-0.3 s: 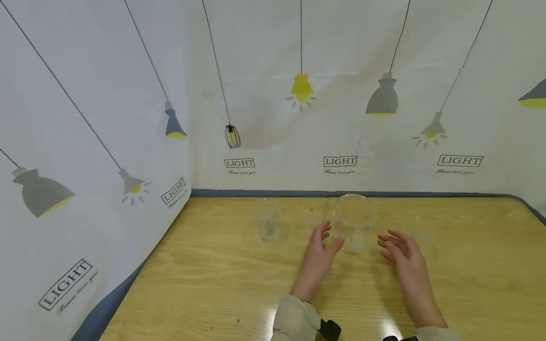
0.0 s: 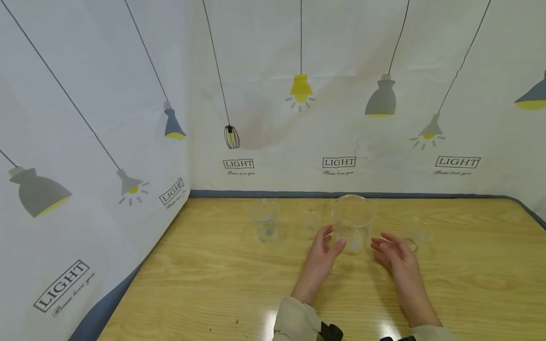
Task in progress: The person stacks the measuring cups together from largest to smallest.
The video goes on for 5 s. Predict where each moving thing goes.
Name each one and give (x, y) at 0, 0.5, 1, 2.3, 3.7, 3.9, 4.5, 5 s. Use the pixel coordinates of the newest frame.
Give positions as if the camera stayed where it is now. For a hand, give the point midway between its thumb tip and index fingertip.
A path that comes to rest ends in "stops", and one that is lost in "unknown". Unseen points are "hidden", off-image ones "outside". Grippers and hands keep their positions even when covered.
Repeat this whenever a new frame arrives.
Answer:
right hand: (376, 235) (377, 233) (379, 228) (369, 230) (366, 230) stops

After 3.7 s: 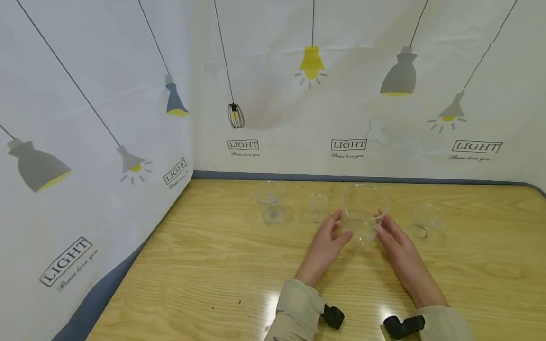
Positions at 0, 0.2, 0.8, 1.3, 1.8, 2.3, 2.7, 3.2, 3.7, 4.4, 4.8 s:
large clear measuring cup: (363, 215) (362, 216) (361, 218) (360, 220) (360, 222) (361, 224) (360, 225) (357, 226) stops
right hand: (375, 218) (374, 217) (372, 219) (373, 219) (371, 220) (368, 223) (366, 225) stops

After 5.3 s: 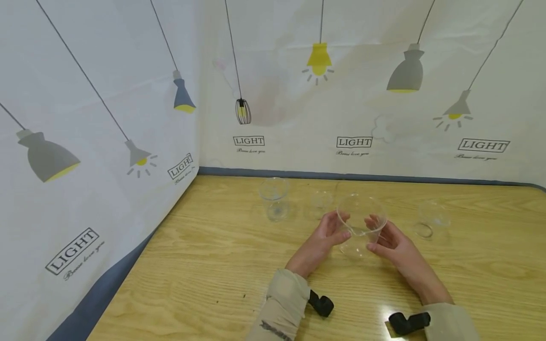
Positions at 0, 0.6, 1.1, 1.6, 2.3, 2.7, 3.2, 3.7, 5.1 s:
large clear measuring cup: (359, 225) (359, 229) (360, 230) (360, 231) (359, 233) (359, 234) (357, 236) (356, 239) (353, 240)
left hand: (343, 219) (342, 219) (344, 220) (343, 223) (342, 225) (341, 227) (340, 230) (337, 230) (334, 229)
right hand: (366, 226) (364, 227) (363, 228) (362, 228) (360, 227) (360, 229) (357, 232) (355, 234) (352, 235)

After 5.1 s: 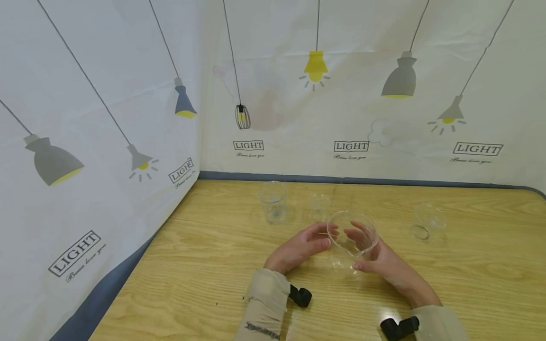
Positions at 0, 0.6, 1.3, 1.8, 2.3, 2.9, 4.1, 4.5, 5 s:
left hand: (331, 231) (324, 227) (307, 218) (297, 213) (290, 212) (277, 211) (276, 200) stops

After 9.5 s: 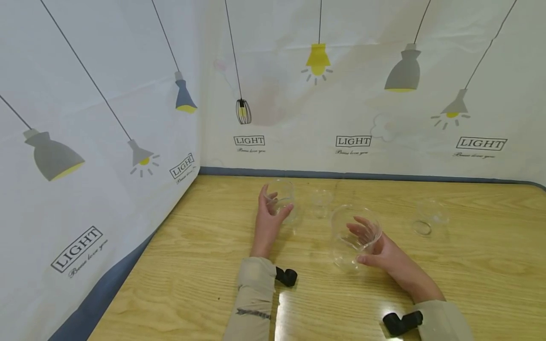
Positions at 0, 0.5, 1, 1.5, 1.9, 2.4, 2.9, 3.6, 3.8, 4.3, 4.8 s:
medium clear measuring cup: (283, 202) (283, 202) (285, 203) (287, 206) (286, 206) (286, 208) (287, 210) (289, 211) (292, 210) (297, 205) (304, 200)
left hand: (279, 193) (278, 193) (283, 196) (283, 198) (281, 194) (284, 196) (287, 200) (290, 198) (292, 196) (300, 191) (306, 186)

